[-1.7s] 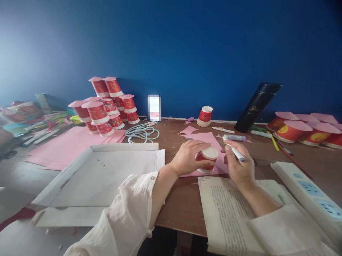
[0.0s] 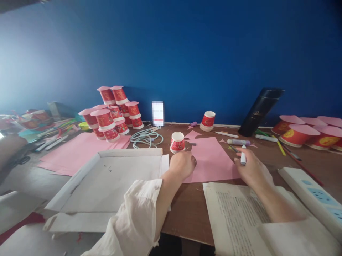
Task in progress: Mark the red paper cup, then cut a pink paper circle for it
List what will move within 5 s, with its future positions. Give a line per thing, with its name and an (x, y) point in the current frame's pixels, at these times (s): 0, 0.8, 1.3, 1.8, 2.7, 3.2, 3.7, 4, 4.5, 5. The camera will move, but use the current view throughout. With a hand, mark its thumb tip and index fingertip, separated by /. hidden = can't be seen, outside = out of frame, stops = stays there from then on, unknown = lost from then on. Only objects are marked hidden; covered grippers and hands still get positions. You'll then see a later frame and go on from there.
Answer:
white marker pen: (243, 156) (238, 154) (232, 160) (257, 155) (234, 157) (227, 157) (228, 157) (230, 158) (228, 156) (226, 155)
small dark marker cap: (193, 144) (193, 144) (193, 144) (193, 144) (205, 155) (207, 158) (208, 160) stops
black-handled scissors: (234, 149) (229, 160) (225, 158) (244, 154) (262, 168) stops
left hand: (192, 159)/(191, 163) (193, 164)/(194, 166) (194, 161)/(195, 163) (198, 158)/(200, 157) (201, 158)/(203, 156) (205, 158)/(207, 157) (207, 160)/(208, 161) (208, 162)/(210, 162) (208, 161)/(211, 160) (209, 159)/(208, 162)
right hand: (236, 158)/(235, 148) (235, 157)/(235, 147) (238, 161)/(227, 153) (251, 157)/(248, 150) (226, 152)/(224, 157) (218, 154)/(218, 162) (218, 155)/(218, 167) (219, 155)/(218, 166) (220, 154)/(218, 162) (219, 152)/(216, 161)

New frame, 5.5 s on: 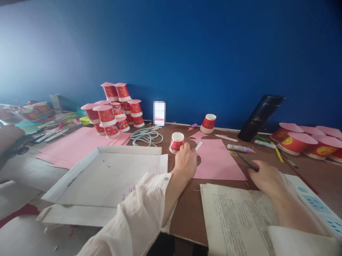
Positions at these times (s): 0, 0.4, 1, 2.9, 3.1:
white marker pen: (198, 147) (195, 149) (189, 149) hidden hidden
black-handled scissors: hidden hidden (252, 156) (210, 141) (206, 144)
pink paper sheet with curved cutouts: (215, 160) (218, 159) (217, 153) (178, 132) (180, 133)
left hand: (195, 156)/(193, 155) (206, 177)/(199, 166) (212, 164)/(207, 160) (196, 141)/(193, 153) (199, 145)/(196, 155)

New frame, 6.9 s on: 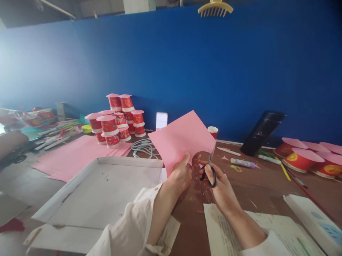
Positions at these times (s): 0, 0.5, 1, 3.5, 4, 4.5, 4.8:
black-handled scissors: (208, 171) (210, 169) (211, 168) (211, 169) (216, 169) stops
right hand: (205, 166)/(200, 163) (206, 165)/(201, 163) (208, 163)/(201, 164) (207, 166)/(203, 165) (211, 164)/(207, 163) stops

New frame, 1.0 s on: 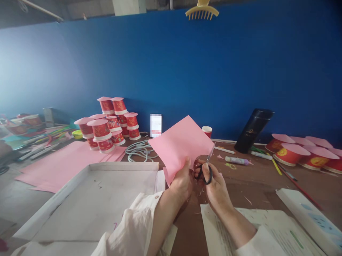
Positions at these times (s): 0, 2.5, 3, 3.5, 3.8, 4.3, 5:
pink paper sheet with curved cutouts: (182, 144) (179, 142) (180, 142) (181, 141) (181, 140) (181, 140) (179, 137)
left hand: (187, 156)/(198, 161) (184, 153)/(188, 154) unknown

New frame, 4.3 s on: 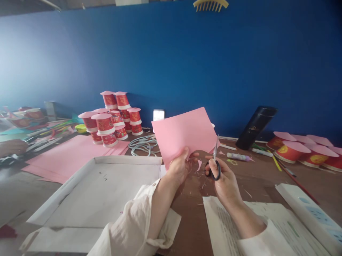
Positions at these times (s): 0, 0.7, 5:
black-handled scissors: (214, 164) (213, 164) (207, 165)
left hand: (187, 146)/(191, 148) (184, 144)/(184, 145) (185, 145)/(190, 153)
right hand: (210, 159)/(205, 159) (208, 160)/(204, 160) (200, 163)/(200, 166)

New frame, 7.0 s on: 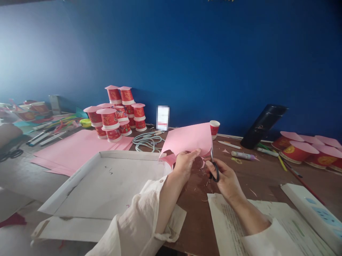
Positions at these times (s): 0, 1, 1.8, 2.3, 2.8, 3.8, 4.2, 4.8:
left hand: (201, 148)/(195, 156) (201, 147)/(195, 154) (194, 145)/(193, 146) (197, 147)/(196, 148) (199, 148)/(196, 151) (198, 148)/(196, 149) (198, 146)/(195, 149) (191, 142)/(189, 143)
right hand: (205, 161)/(204, 161) (206, 161)/(204, 161) (200, 165)/(201, 166) (204, 163)/(204, 167) (204, 162)/(206, 168) (205, 162)/(208, 171) (205, 163)/(206, 170) (202, 165)/(201, 168)

